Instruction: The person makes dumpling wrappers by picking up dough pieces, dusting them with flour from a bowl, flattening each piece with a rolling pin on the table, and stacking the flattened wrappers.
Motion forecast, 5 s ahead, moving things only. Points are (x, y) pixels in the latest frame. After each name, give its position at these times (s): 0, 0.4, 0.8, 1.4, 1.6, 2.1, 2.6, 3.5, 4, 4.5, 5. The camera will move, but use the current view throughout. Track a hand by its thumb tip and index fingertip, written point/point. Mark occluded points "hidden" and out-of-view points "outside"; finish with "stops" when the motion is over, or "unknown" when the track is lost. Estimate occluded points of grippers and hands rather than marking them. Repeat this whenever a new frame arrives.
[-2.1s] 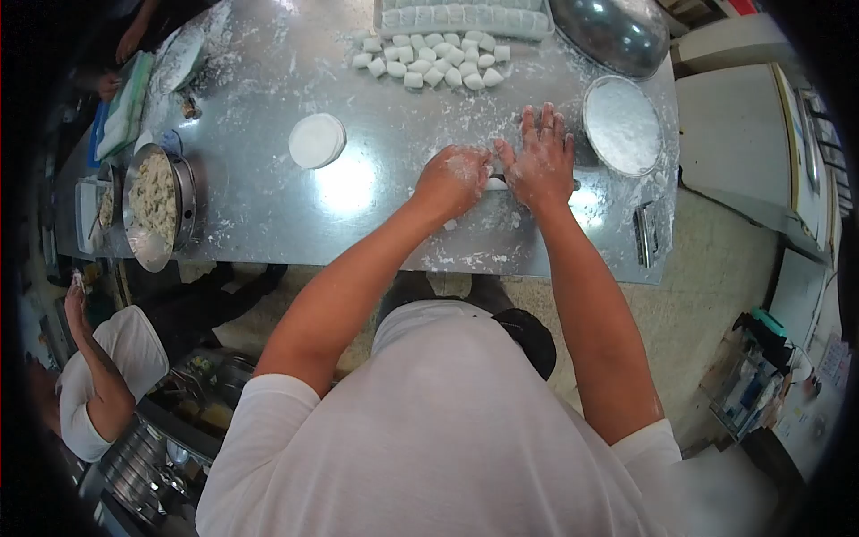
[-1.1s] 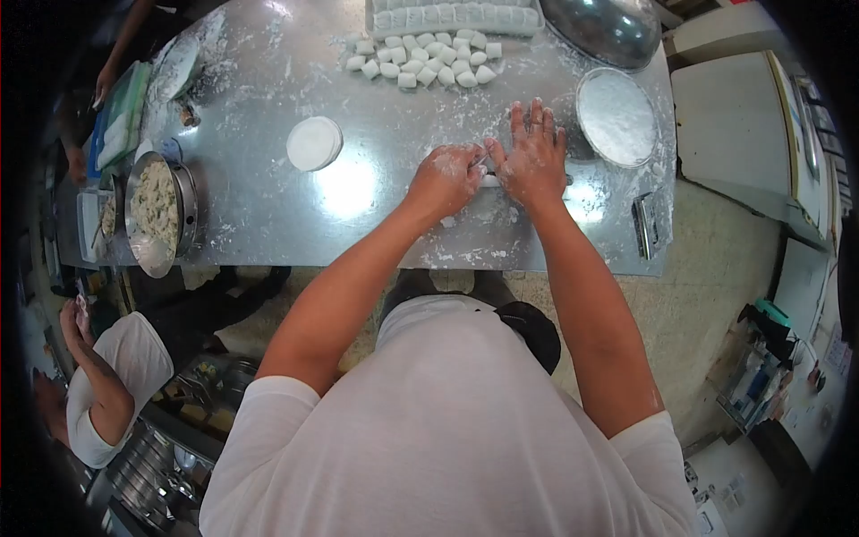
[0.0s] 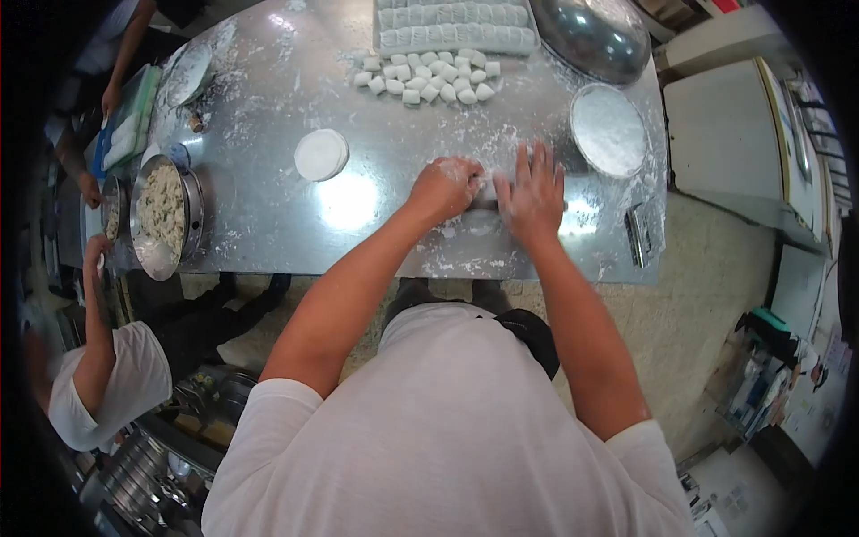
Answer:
dark wooden rolling pin: (515, 205) (516, 187) (507, 221) (512, 200) (505, 247) (505, 244) (512, 237) (513, 214) (539, 215) (536, 215) (517, 208)
white dough wrapper: (485, 188) (484, 187) (477, 199) (479, 196) (478, 212) (471, 214) (330, 151) (317, 152) stops
white dough piece: (361, 79) (361, 79) (361, 79) (361, 79) (361, 79) (361, 79) (361, 79) (373, 73) (596, 123) (624, 139) (615, 125)
left hand: (474, 177)/(473, 164) (476, 181)/(474, 167) (460, 195)/(460, 185) (469, 188)/(473, 173) (464, 196)/(465, 186) (461, 202)/(458, 195) (317, 141)/(312, 127) (373, 51)/(367, 41) (590, 125)/(593, 120) (620, 140)/(625, 136) (614, 137)/(617, 115)
right hand: (500, 172)/(525, 141) (496, 151)/(524, 121) (493, 190)/(519, 155) (496, 166)/(517, 133) (501, 233)/(516, 200) (503, 236)/(516, 203) (523, 227)/(534, 202) (523, 220)/(531, 202) stops

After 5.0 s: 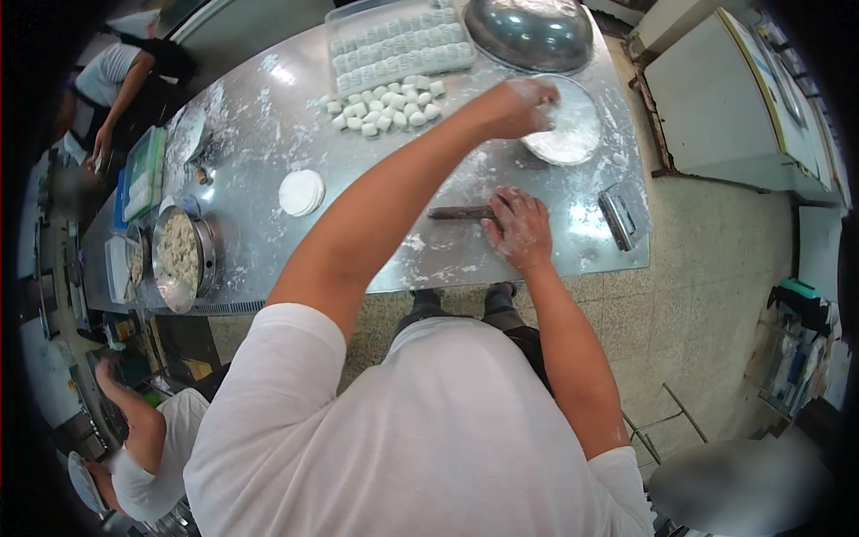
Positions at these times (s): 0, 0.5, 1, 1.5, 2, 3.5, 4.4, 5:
dark wooden rolling pin: (478, 212) (476, 214) (475, 211) (476, 211) (479, 235) (487, 216) (483, 202) (485, 225)
white dough piece: (548, 107) (405, 178) (410, 193) (408, 205) (441, 186) (453, 205) stops
left hand: (550, 120)/(550, 98) (416, 174)/(412, 157) (441, 173)/(440, 139) (402, 194)/(401, 181) (439, 190)/(439, 184) (447, 196)/(444, 188) stops
right hand: (489, 219)/(493, 199) (487, 218)/(489, 198) (488, 219)/(491, 198) (487, 217)/(492, 196) (487, 239)/(493, 216) (465, 197)/(484, 164) (457, 161)/(480, 130) (467, 214)/(483, 182)

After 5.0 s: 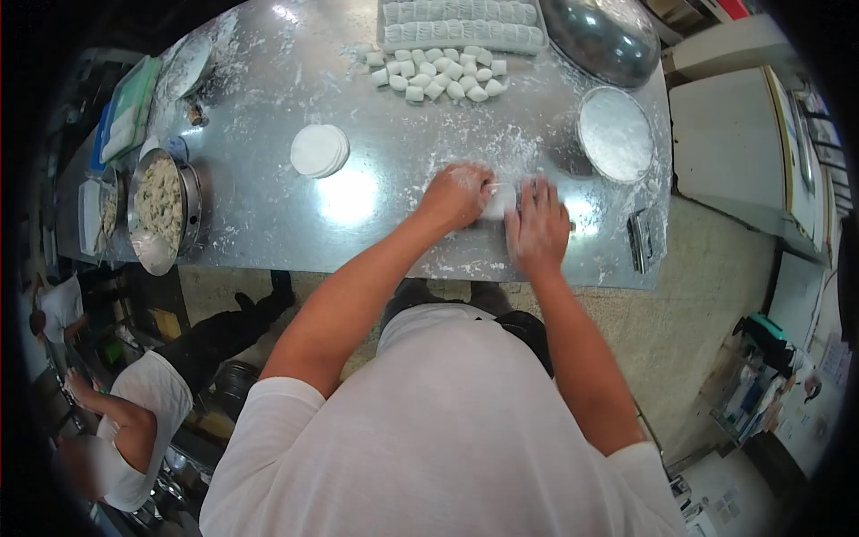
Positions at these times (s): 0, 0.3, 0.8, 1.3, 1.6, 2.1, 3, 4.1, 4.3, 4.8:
dark wooden rolling pin: (523, 226) (530, 197) (529, 198) (529, 200) (510, 256) (508, 256) (511, 252) (507, 239) stops
white dough piece: (498, 200) (496, 189) (496, 195) (499, 195) (488, 222) (492, 223) (489, 219) (310, 150) (313, 149) (323, 149)
left hand: (492, 187)/(486, 174) (488, 186)/(485, 175) (485, 195)/(484, 180) (486, 192)/(489, 174) (471, 208)/(471, 201) (471, 211)/(477, 197) (478, 199)/(479, 188) (304, 137)/(299, 122) (302, 138)/(299, 124) (376, 49)/(370, 41)
right hand: (507, 210)/(530, 181) (508, 159)/(534, 131) (508, 169)/(535, 139) (509, 165)/(535, 135) (512, 246)/(530, 213) (510, 245)/(532, 209) (511, 244)/(531, 210) (518, 231)/(528, 205) stops

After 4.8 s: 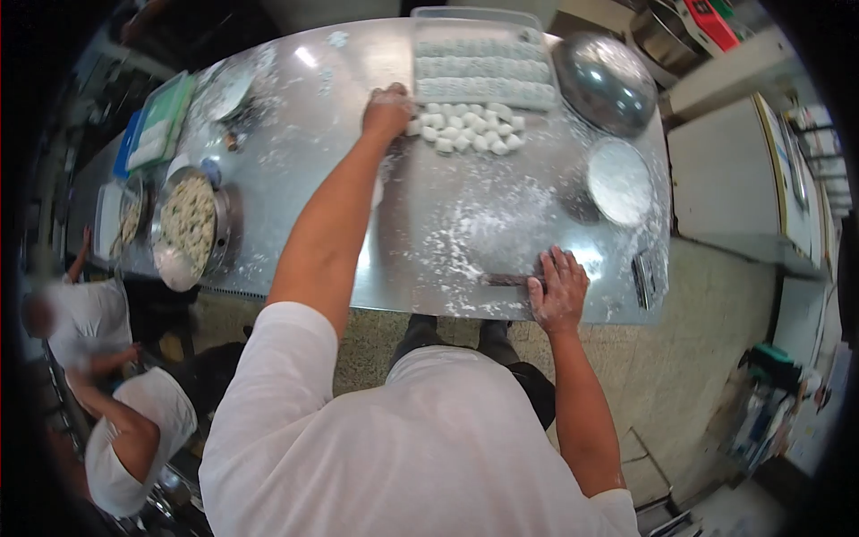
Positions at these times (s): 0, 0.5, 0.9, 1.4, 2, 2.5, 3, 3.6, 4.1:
dark wooden rolling pin: (529, 281) (536, 278) (539, 278) (549, 277) (537, 273) (536, 271) (532, 277) (532, 269) (533, 266)
white dough piece: (408, 107) (391, 94) (379, 88) stops
white dough piece: hidden hidden (611, 183) (606, 184) (493, 229) (488, 225) (495, 226) (505, 254) (505, 249)
left hand: (409, 100)/(403, 92) (407, 84)/(406, 78) (610, 186)/(612, 183) (600, 193)/(601, 184) (493, 231)/(497, 215) (524, 212)/(532, 180) (490, 233)/(497, 218) (499, 244)/(500, 235) (499, 240)/(495, 233)
right hand: (532, 275)/(546, 251) (544, 269)/(553, 247) (548, 271)/(555, 252) (549, 270)/(553, 255) (546, 266)/(552, 252) (542, 262)/(550, 245) (538, 283)/(557, 259) (518, 258)/(538, 227) (515, 255)/(539, 224)

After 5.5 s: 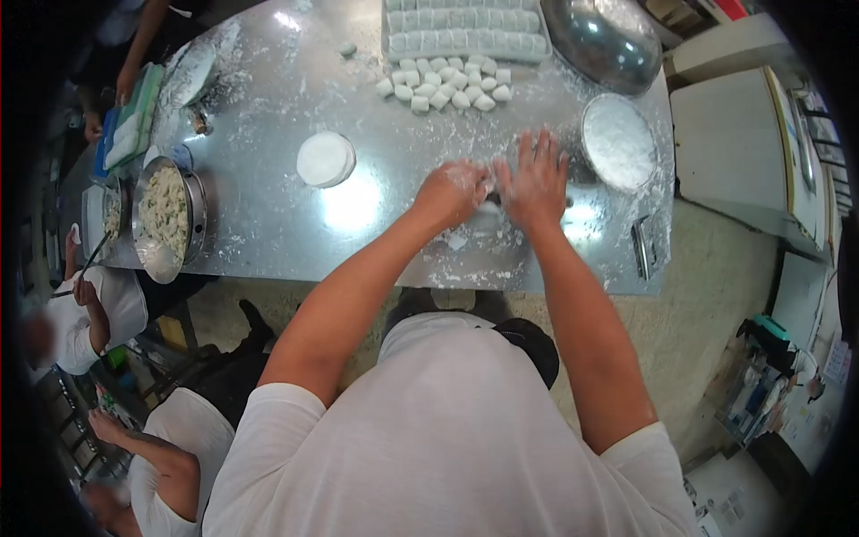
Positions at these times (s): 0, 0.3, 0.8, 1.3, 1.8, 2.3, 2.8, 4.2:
dark wooden rolling pin: (523, 199) (516, 226) (515, 230) (511, 232) (508, 232) (505, 227) (505, 221) (490, 242)
white dough piece: (489, 199) (483, 213) (483, 213) (481, 211) (478, 211) (474, 208) (474, 204) (429, 220)
left hand: (483, 186)/(482, 171) (471, 218)/(468, 211) (470, 212)/(465, 200) (465, 203)/(464, 191) (466, 206)/(465, 194) (462, 212)/(461, 202) (459, 200)/(460, 188) (417, 208)/(421, 201)
right hand: (501, 159)/(531, 130) (498, 207)/(522, 172) (499, 208)/(521, 174) (501, 201)/(519, 167) (494, 205)/(515, 172) (494, 197)/(514, 163) (491, 193)/(511, 158) (502, 243)/(513, 213)

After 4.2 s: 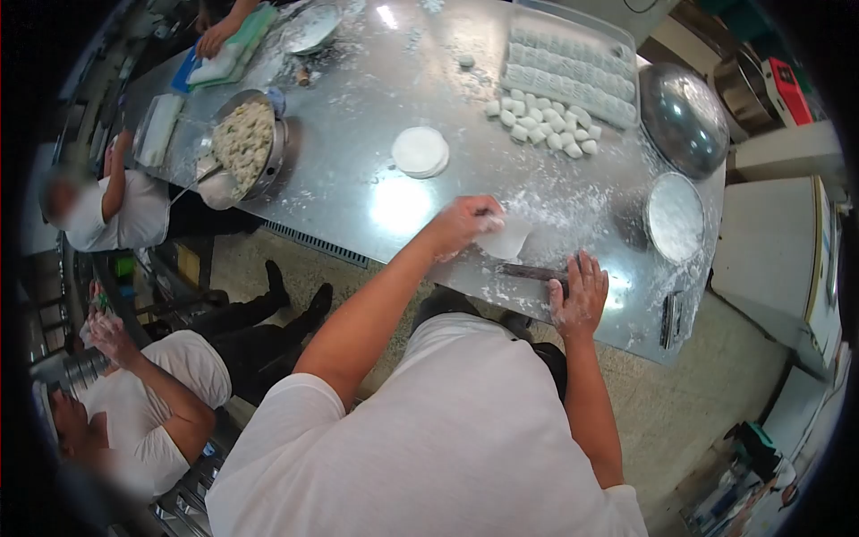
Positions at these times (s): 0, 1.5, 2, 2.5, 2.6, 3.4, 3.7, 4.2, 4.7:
dark wooden rolling pin: (545, 274) (589, 265) (606, 282) (601, 274) (587, 265) (576, 274) (577, 275) (574, 274) (583, 256)
white dough piece: (502, 236) (421, 150) stops
white dough piece: (493, 107) (528, 111) (669, 223) (675, 214) (649, 203) (536, 220) (534, 224) (558, 212) (557, 255)
left hand: (496, 222)/(500, 218) (537, 112)/(538, 100) (655, 223)/(658, 221) (661, 217)/(665, 212) (645, 211)/(648, 201) (571, 217)/(582, 189) (568, 181)/(569, 166) (558, 215)/(564, 210) (557, 243)/(557, 231)
right hand: (555, 277)/(572, 254) (599, 278)/(612, 267) (599, 281)/(610, 269) (599, 276)/(610, 264) (598, 278)/(610, 266) (583, 286)/(598, 271) (583, 284)/(595, 267) (583, 286)/(594, 268) (581, 223)/(608, 200)

